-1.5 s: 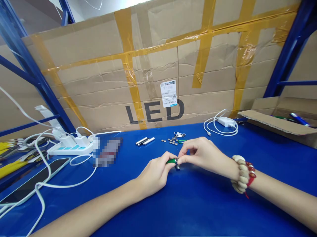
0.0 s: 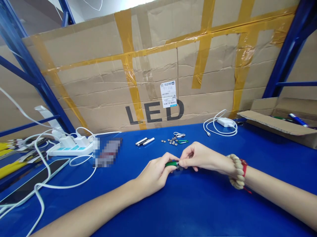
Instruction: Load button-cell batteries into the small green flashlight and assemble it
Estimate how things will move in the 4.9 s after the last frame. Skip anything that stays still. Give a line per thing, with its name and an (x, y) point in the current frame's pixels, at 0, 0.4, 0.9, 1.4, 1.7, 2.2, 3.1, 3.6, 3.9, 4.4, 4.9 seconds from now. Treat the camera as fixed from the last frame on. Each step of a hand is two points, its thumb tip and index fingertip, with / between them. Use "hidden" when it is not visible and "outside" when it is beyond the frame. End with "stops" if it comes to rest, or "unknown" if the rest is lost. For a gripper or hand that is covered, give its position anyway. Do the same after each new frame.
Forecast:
small green flashlight body: (172, 164) (169, 157) (169, 157) (171, 160) (171, 161) (170, 161) (172, 162) (167, 154) (170, 157) stops
left hand: (174, 166)/(179, 163) (171, 158)/(176, 156) (171, 158)/(177, 158) (172, 162)/(179, 162) (172, 162)/(179, 163) (172, 162)/(178, 161) (173, 163)/(179, 163) (171, 153)/(175, 156) (171, 157)/(177, 160) (170, 160)/(177, 162) (170, 158)/(177, 157)
right hand: (178, 166)/(180, 168) (174, 156)/(177, 156) (179, 156)/(177, 157) (178, 159)/(180, 164) (177, 161)/(182, 163) (175, 160)/(182, 162) (174, 163)/(182, 162) (178, 153)/(170, 153) (178, 156)/(174, 156) (176, 158)/(175, 159) (174, 157)/(172, 159)

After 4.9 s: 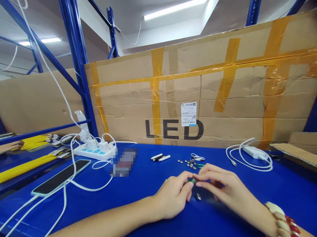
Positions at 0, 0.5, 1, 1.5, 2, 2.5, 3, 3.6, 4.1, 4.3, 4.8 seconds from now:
small green flashlight body: (191, 181) (189, 178) (189, 177) (189, 177) (191, 179) (194, 187) (192, 188) (190, 188) (190, 187) (190, 186) (194, 197)
left hand: (192, 183)/(199, 183) (192, 179)/(198, 181) (191, 179)/(197, 178) (191, 180)/(197, 179) (191, 180)/(199, 178) (194, 187)/(200, 192) (193, 191)/(196, 193) (193, 190)/(196, 190) (194, 190)/(196, 189) (195, 189)/(196, 187) (199, 200)/(199, 202)
right hand: (198, 182)/(195, 185) (199, 179)/(192, 180) (199, 178)/(194, 179) (199, 178)/(194, 179) (200, 178)/(196, 180) (204, 188)/(205, 194) (196, 191)/(201, 194) (194, 189)/(200, 193) (195, 190)/(203, 193) (195, 189)/(204, 193) (203, 206)/(206, 200)

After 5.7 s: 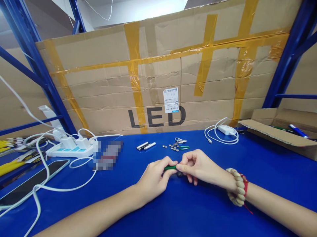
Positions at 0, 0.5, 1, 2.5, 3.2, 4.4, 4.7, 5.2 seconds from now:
small green flashlight body: (170, 168) (169, 166) (164, 155) (168, 161) (168, 161) (162, 156) stops
silver button-cell battery: hidden hidden hidden (182, 196) (182, 196) (182, 196) (182, 196) (173, 166)
left hand: (174, 169)/(175, 171) (178, 168)/(180, 162) (170, 155)/(175, 155) (176, 161)/(177, 163) (176, 162)/(177, 164) (170, 154)/(172, 157) (170, 152)/(171, 155) (170, 154)/(172, 159)
right hand: (173, 170)/(182, 170) (176, 163)/(185, 170) (170, 158)/(174, 165) (180, 175)/(179, 169) (183, 171)/(182, 173) (176, 188)/(178, 180) (176, 213)/(171, 200) (174, 167)/(173, 167)

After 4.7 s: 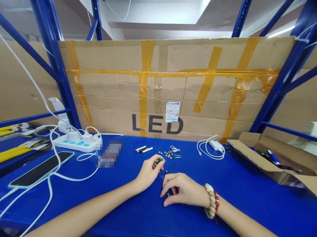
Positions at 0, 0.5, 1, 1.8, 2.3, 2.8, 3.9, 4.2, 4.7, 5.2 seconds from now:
small green flashlight body: (159, 161) (159, 162) (161, 162) (161, 161) (158, 167) (158, 163) (161, 165) stops
silver button-cell battery: (168, 195) (165, 171) (167, 166) (164, 154) hidden hidden hidden hidden hidden hidden
left hand: (165, 160)/(166, 163) (165, 162)/(166, 166) (165, 162)/(167, 168) (164, 162)/(166, 168) (166, 163)/(166, 168) (166, 162)/(166, 167) (165, 165)/(165, 171) stops
right hand: (164, 208)/(160, 198) (166, 173)/(165, 172) (167, 167)/(163, 166) (162, 155)/(165, 155) (155, 165)/(162, 166) (162, 160)/(166, 162) (165, 158)/(166, 158) (166, 155)/(167, 154) (175, 159)/(173, 157) (174, 164)/(172, 165)

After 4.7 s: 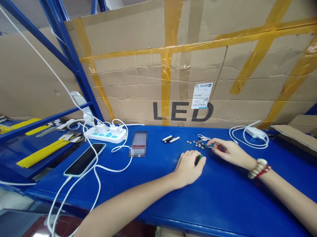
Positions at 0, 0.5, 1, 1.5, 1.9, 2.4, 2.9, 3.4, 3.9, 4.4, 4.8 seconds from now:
small green flashlight body: (199, 158) (198, 157) (199, 157) (201, 159) (201, 160) (199, 156) (200, 155) (202, 159) (201, 158) (197, 153) (188, 148)
left hand: (204, 157)/(201, 164) (203, 155)/(201, 164) (204, 156)/(202, 164) (206, 158)/(204, 165) (208, 159)/(207, 165) (206, 155)/(209, 159) (206, 155)/(210, 156) (206, 160)/(210, 163) (204, 158)/(207, 160) (200, 152)/(205, 150) (192, 146)/(195, 145)
right hand: (212, 149)/(207, 147) (212, 155)/(208, 156) (209, 155)/(208, 155) (209, 153)/(209, 154) (208, 150)/(210, 152) (210, 147)/(207, 147) (209, 151)/(207, 154) (207, 159)/(208, 160) (205, 159)/(207, 161) (204, 153)/(208, 159) (205, 149)/(201, 146)

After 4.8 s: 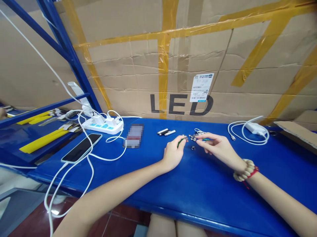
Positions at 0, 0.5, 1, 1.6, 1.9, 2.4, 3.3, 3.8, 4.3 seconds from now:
small green flashlight body: (181, 141) (183, 144) (187, 145) (187, 146) (189, 146) (191, 149) (187, 142) (193, 150) (191, 151)
left hand: (184, 140)/(189, 139) (187, 142)/(192, 142) (190, 144)/(195, 143) (192, 146)/(195, 146) (193, 147)/(196, 148) (191, 151)/(196, 149) (190, 144)/(194, 142) (194, 151)/(198, 156) (193, 152)/(195, 154)
right hand: (196, 142)/(194, 139) (194, 147)/(191, 142) (197, 146)/(193, 142) (197, 147)/(193, 145) (196, 147)/(194, 146) (194, 151)/(197, 152) (196, 144)/(195, 142) (197, 152)/(198, 151) (194, 153)/(197, 153)

